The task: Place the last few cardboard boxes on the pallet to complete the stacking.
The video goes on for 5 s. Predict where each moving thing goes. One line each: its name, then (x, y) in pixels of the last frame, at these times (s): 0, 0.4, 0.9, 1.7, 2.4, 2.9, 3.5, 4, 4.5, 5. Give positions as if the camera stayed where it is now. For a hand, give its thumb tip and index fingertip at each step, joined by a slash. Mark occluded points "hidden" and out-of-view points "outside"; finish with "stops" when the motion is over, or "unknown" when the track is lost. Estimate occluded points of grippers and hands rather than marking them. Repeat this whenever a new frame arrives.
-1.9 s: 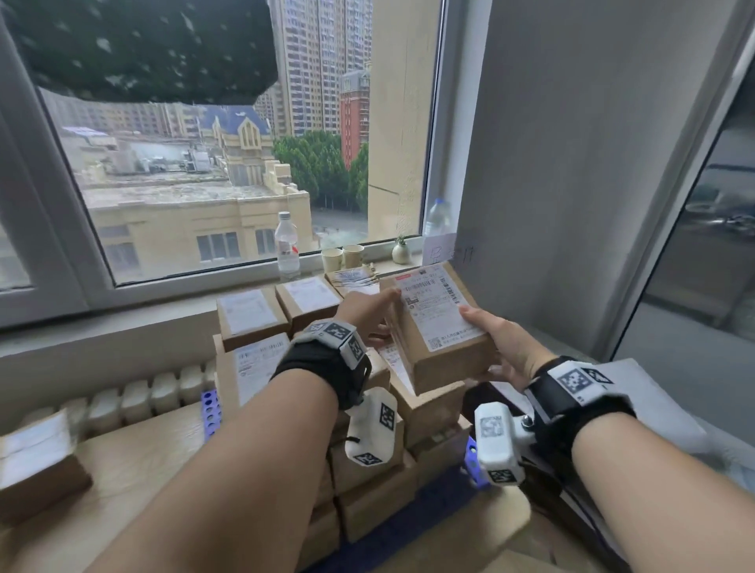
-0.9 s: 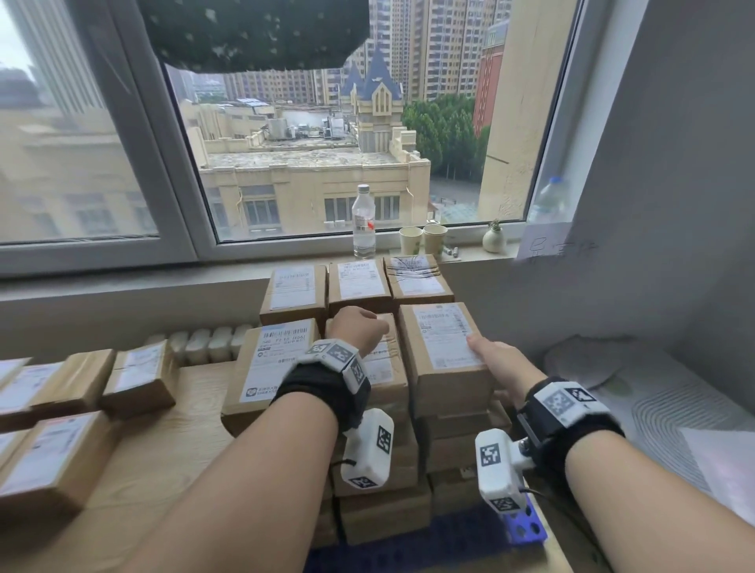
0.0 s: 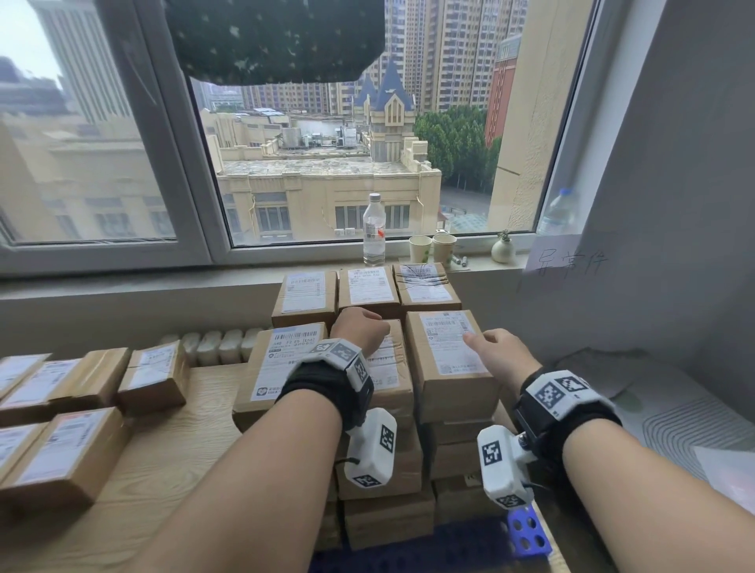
cardboard box with white label: (18, 372) (18, 372) (18, 372) (18, 372) (18, 372) (18, 372) (7, 383) (24, 386) outside (1, 363)
left hand: (385, 326)/(386, 318) (371, 318)/(380, 313) (284, 351)/(291, 338) outside outside outside outside outside outside outside
right hand: (463, 331)/(475, 338) (437, 307)/(449, 294) (343, 343)/(331, 334) (10, 452)/(2, 442) outside outside outside/(19, 360) (6, 377)/(48, 347) outside/(19, 356) outside/(22, 338)

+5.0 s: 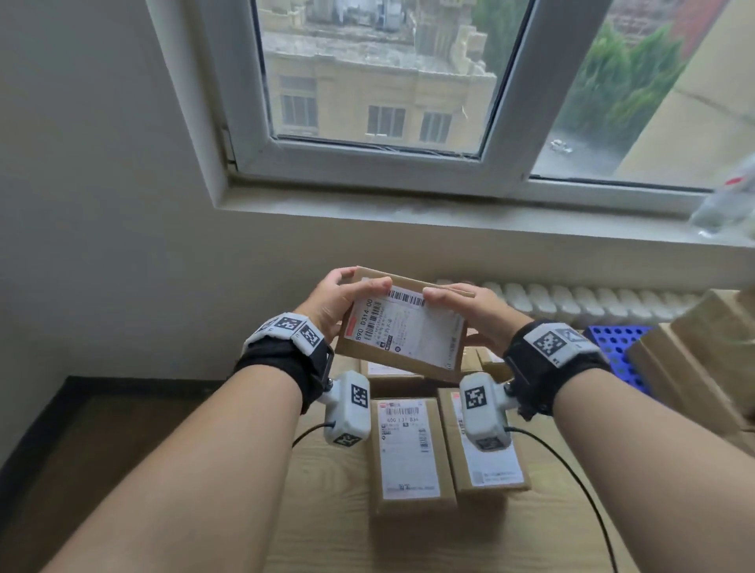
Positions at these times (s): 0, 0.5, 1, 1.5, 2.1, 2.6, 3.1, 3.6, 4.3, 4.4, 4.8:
cardboard box with white label: (403, 325) (573, 307) outside outside outside outside outside outside stops
left hand: (391, 285)/(369, 276) (604, 304)/(567, 301) outside outside outside outside outside outside (698, 457)/(646, 426) (630, 469)/(591, 440) (438, 484)/(428, 464)
right hand: (419, 292)/(426, 295) (673, 303)/(626, 324) outside outside outside outside outside outside (747, 433)/(686, 406) (688, 445)/(630, 416) (531, 460)/(497, 434)

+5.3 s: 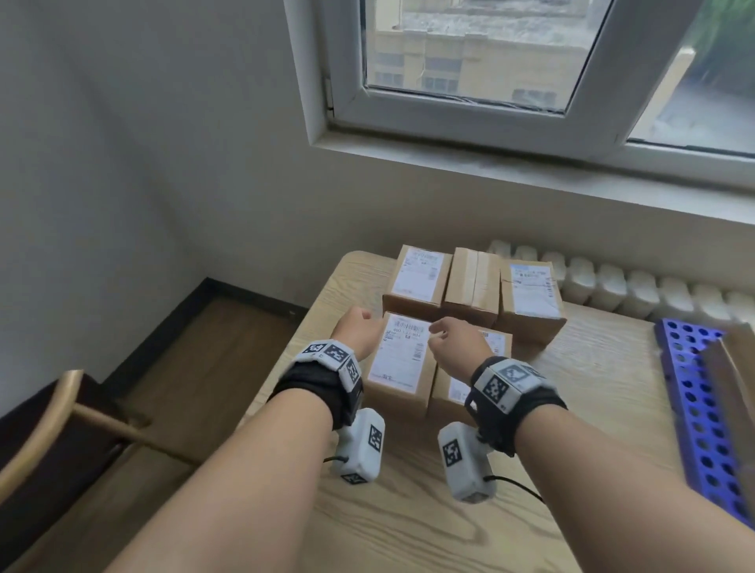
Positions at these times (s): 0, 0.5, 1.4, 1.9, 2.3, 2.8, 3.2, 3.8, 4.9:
cardboard box with white label: (400, 360) (402, 363) (399, 354) (485, 374) outside hidden hidden outside outside
left hand: (379, 323)/(378, 325) (392, 340)/(387, 345) (387, 307)/(377, 327) (473, 304)/(459, 325) outside/(717, 345) unknown
right hand: (435, 336)/(430, 326) (433, 340)/(435, 331) (425, 332)/(422, 341) (517, 340)/(510, 356) outside/(751, 440) unknown

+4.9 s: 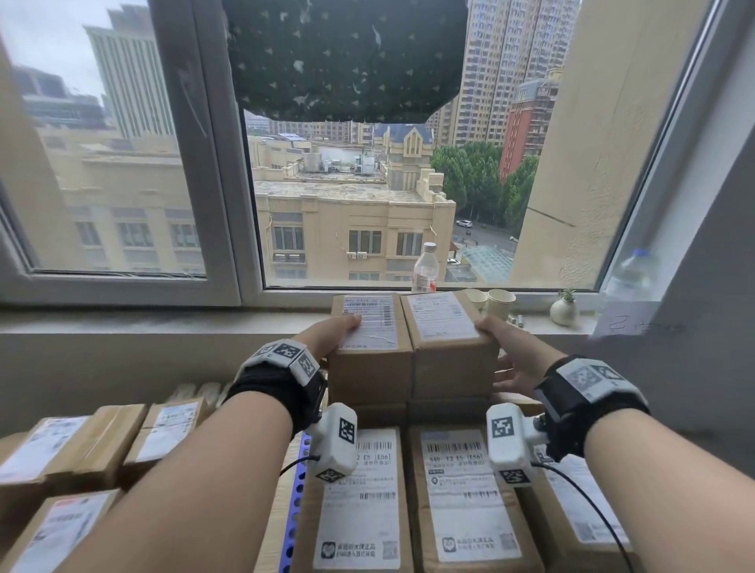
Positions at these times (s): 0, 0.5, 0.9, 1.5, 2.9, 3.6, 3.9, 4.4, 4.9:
cardboard box with white label: (39, 455) (39, 455) (39, 455) (39, 455) (39, 455) (39, 455) (39, 455) (29, 472) outside
left hand: (362, 318)/(358, 344) (363, 318)/(358, 345) (361, 316)/(354, 348) (343, 301)/(317, 316) outside outside outside outside/(1, 476) outside
right hand: (473, 324)/(473, 342) (470, 328)/(474, 343) (466, 323)/(470, 340) (464, 296)/(465, 291) outside outside/(20, 466) (18, 480)/(38, 464) (26, 481)/(46, 482) outside/(0, 478)

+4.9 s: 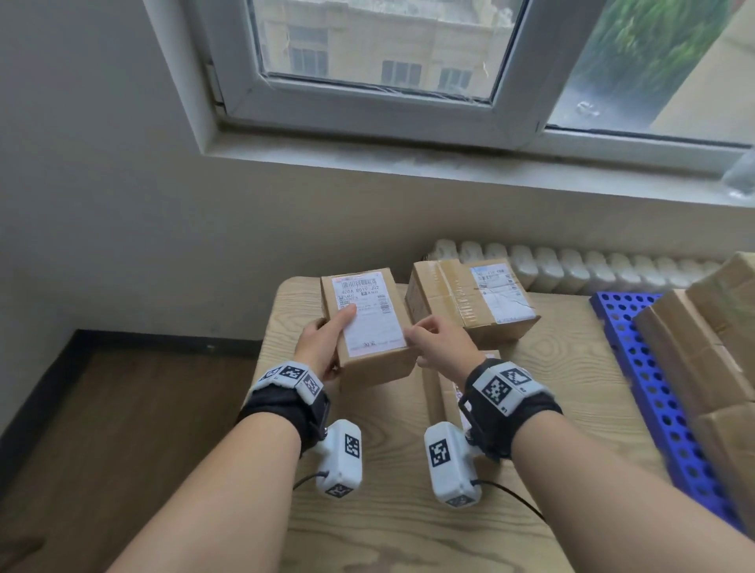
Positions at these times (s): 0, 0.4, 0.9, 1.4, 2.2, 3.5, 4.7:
cardboard box with white label: (368, 325) (472, 313) (746, 403) outside outside outside outside
left hand: (356, 305)/(345, 319) (463, 289)/(446, 295) outside/(699, 366) outside outside outside outside
right hand: (404, 328)/(409, 332) (505, 301)/(491, 319) outside/(736, 398) outside outside outside outside

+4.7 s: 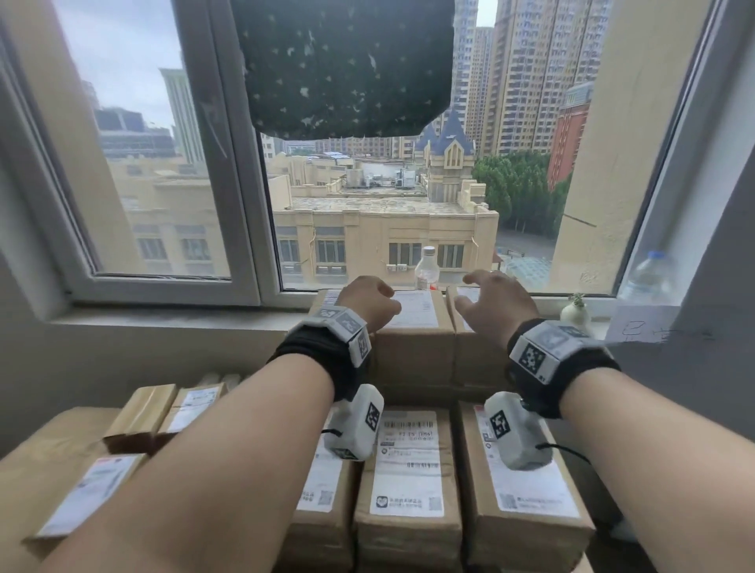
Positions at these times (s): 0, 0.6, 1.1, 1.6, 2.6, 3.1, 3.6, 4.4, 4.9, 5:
taped cardboard box: (140, 417) (140, 417) (140, 417) (140, 417) (140, 413) (128, 418) (112, 419) (105, 391) (105, 385) (114, 388)
left hand: (397, 303)/(393, 292) (189, 337)/(206, 321) outside outside (112, 424)/(118, 413) (118, 433)/(105, 406) (98, 419)/(81, 412) (73, 378)/(89, 380) (66, 377)/(80, 386) (71, 390)/(78, 389)
right hand: (457, 295)/(465, 277) (277, 328)/(270, 316) (57, 411)/(60, 404) (69, 430)/(79, 420) (142, 423)/(152, 420) (132, 444)/(137, 427) (119, 445)/(122, 432) (97, 391)/(108, 399) (117, 379)/(109, 397) (120, 383)/(116, 392)

